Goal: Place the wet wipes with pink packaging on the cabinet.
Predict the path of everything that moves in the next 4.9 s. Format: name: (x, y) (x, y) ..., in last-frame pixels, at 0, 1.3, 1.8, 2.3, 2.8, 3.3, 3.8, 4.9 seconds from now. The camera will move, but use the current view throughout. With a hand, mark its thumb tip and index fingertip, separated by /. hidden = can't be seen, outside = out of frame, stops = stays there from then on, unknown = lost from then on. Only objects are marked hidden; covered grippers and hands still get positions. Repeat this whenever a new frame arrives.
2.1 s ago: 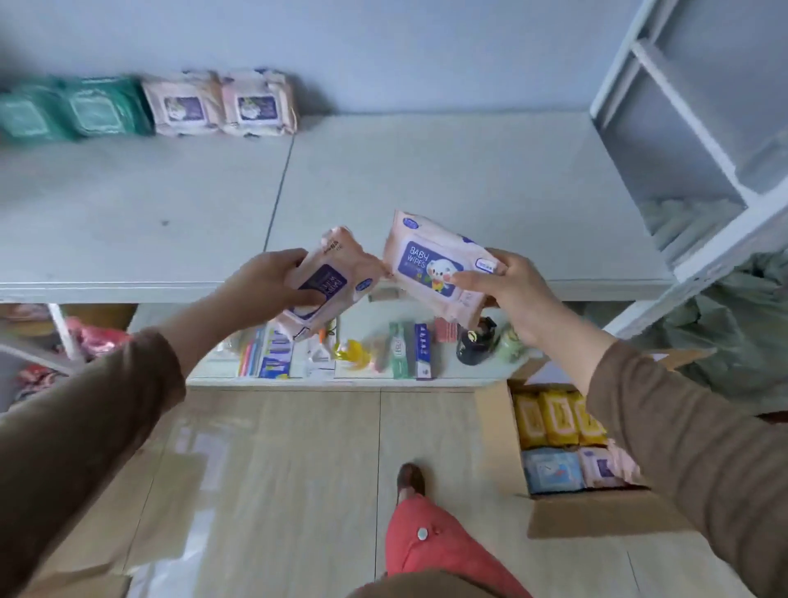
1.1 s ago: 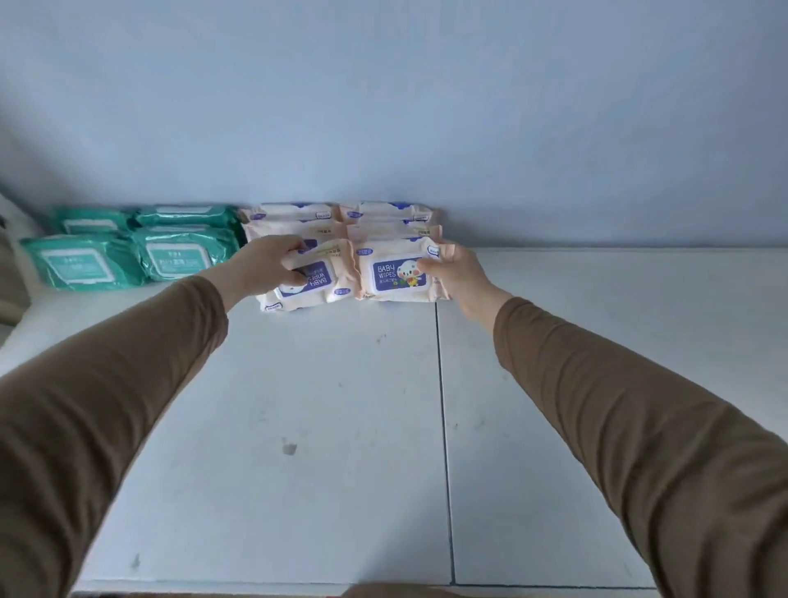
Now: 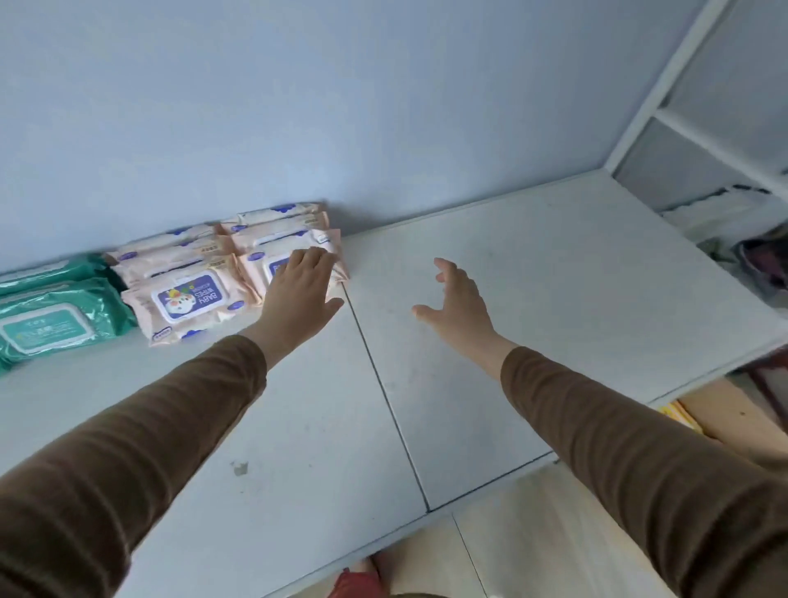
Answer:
pink baby wipes pack: (688, 480) (688, 480) (688, 480) (676, 481) (690, 456) (660, 508) (448, 477) (209, 317)
pink baby wipes pack: (697, 460) (697, 460) (702, 463) (690, 478) (710, 459) (729, 487) (561, 414) (298, 283)
left hand: (338, 304)/(332, 262) (728, 480)/(717, 458) (705, 480)/(688, 462) (695, 452)/(673, 449) (695, 452)/(696, 464) (694, 526)/(687, 536) (463, 522)/(470, 530) (206, 315)/(189, 285)
right hand: (417, 308)/(438, 264) outside (752, 459)/(737, 445) (727, 468)/(709, 448) (758, 461)/(745, 455) outside/(769, 471) (621, 434)/(610, 410) (311, 279)/(319, 231)

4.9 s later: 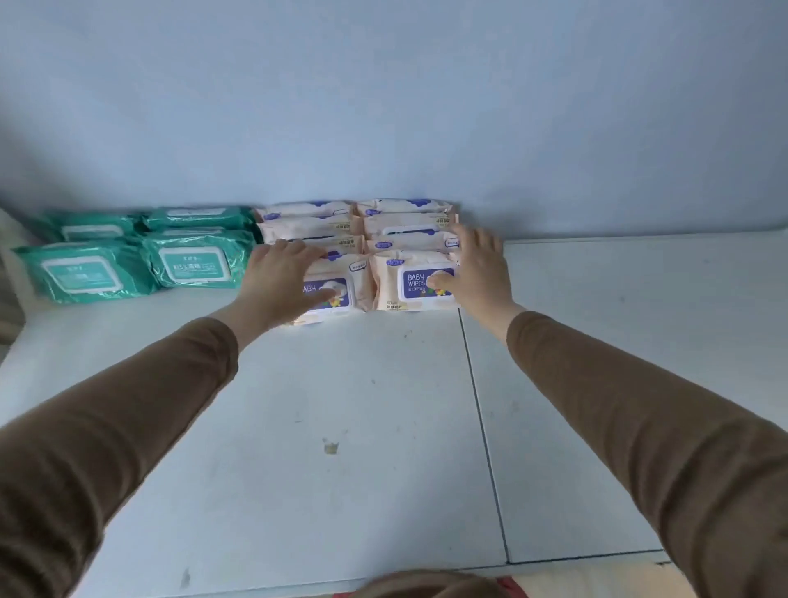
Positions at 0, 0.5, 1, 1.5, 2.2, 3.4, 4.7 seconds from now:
pink baby wipes pack: (324, 290) (322, 279) (314, 272) stops
left hand: (331, 291)/(321, 257) (329, 296)/(324, 250) (389, 331)/(393, 280) (717, 533)/(728, 485) outside outside/(754, 595) outside/(784, 593)
right hand: (433, 280)/(453, 235) (415, 282)/(458, 267) (488, 345)/(511, 311) outside outside outside outside

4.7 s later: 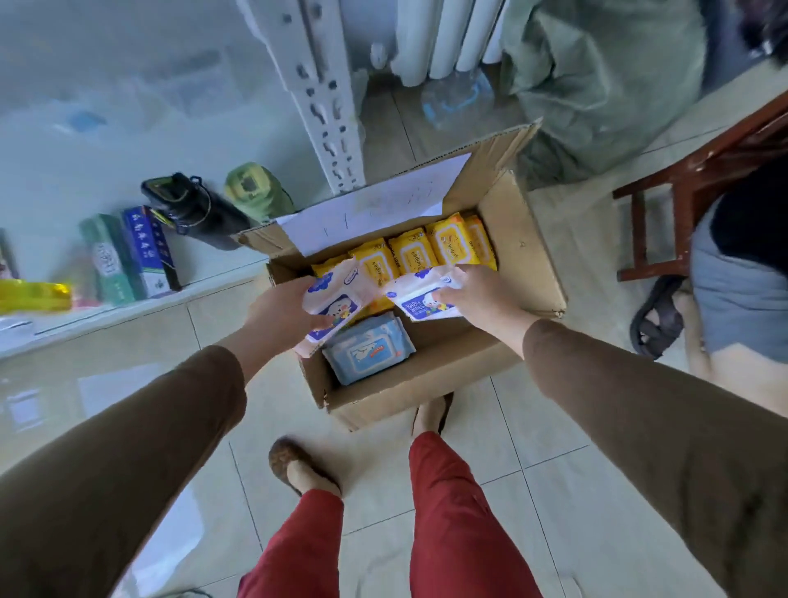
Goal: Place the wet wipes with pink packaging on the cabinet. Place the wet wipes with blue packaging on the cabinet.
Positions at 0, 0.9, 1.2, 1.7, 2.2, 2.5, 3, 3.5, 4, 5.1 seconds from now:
pink baby wipes pack: (335, 303) hidden hidden outside outside outside outside stops
pink baby wipes pack: (427, 293) hidden hidden outside outside outside outside stops

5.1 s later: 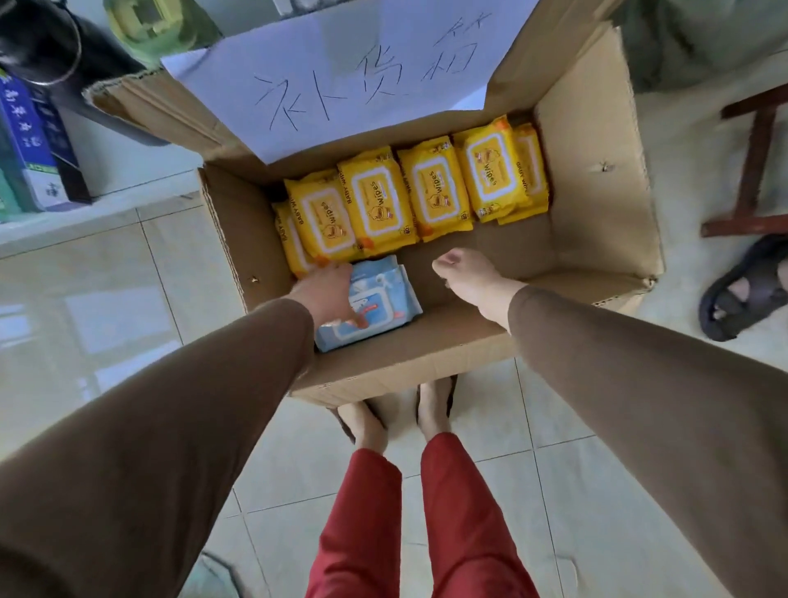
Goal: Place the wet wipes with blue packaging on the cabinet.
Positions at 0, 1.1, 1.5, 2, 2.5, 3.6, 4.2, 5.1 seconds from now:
blue wipes pack: (367, 303) (275, 283) (267, 291) outside hidden hidden hidden hidden
blue wipes pack: hidden (352, 297) (342, 298) (186, 361) hidden hidden hidden hidden
left hand: (369, 329)/(347, 282) (293, 296)/(261, 281) (285, 298)/(256, 289) outside unknown
right hand: (435, 263)/(436, 268) (341, 296)/(380, 274) (338, 305)/(351, 281) (187, 388)/(219, 312) unknown

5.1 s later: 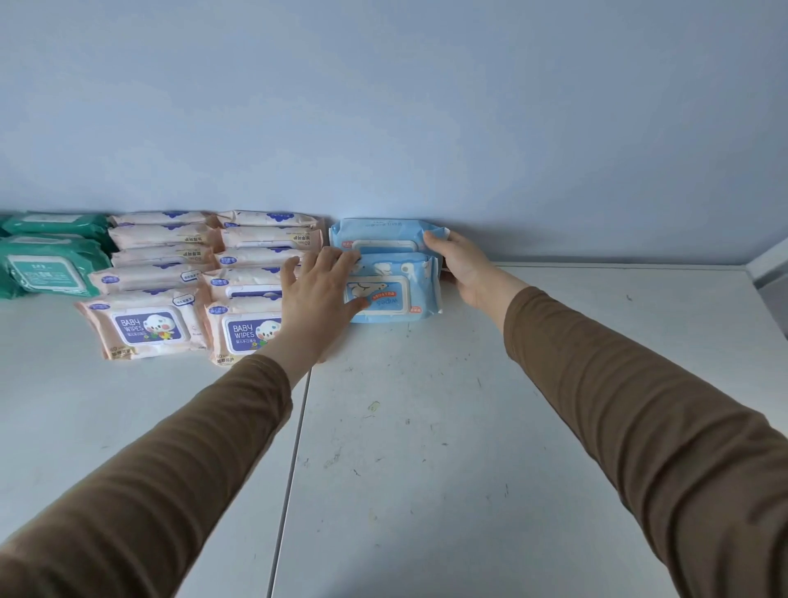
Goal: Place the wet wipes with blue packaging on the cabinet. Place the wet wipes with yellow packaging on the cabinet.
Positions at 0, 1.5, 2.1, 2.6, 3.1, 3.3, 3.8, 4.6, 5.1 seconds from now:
left hand: (368, 296)/(354, 254) (374, 298)/(357, 252) (471, 579)/(469, 518) outside outside outside outside/(625, 596) outside outside
right hand: (421, 235)/(416, 238) (438, 256)/(452, 251) outside/(582, 554) outside outside outside outside outside outside

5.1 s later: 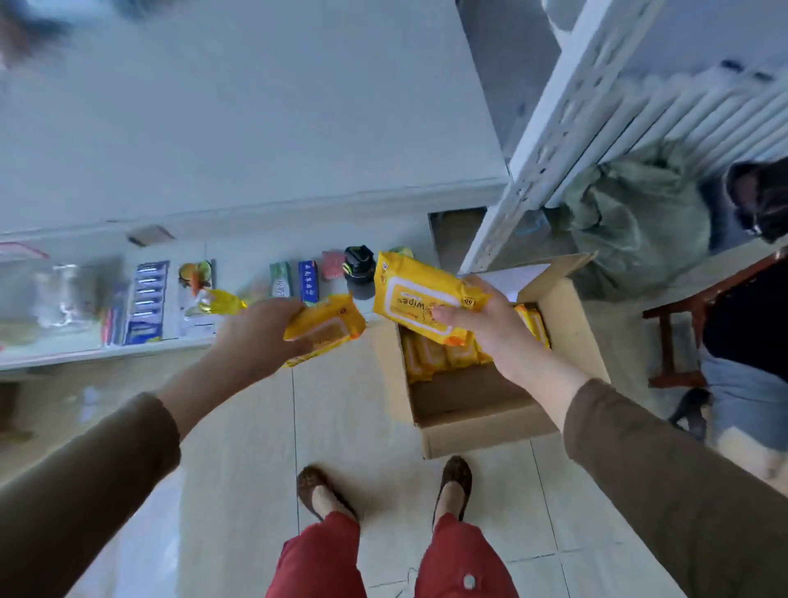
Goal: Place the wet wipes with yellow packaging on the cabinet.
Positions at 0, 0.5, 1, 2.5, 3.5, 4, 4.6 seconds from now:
yellow wipes pack: (325, 328) (60, 104) outside outside hidden hidden hidden
yellow wipes pack: (425, 300) (212, 61) outside outside hidden hidden hidden
left hand: (316, 343)/(300, 331) (46, 130)/(24, 94) outside outside (445, 327)/(451, 305) (434, 349)/(439, 337) (428, 348)/(439, 336)
right hand: (433, 318)/(443, 295) (219, 71)/(234, 34) outside outside (518, 344)/(522, 330) (481, 358)/(490, 351) (451, 346)/(477, 346)

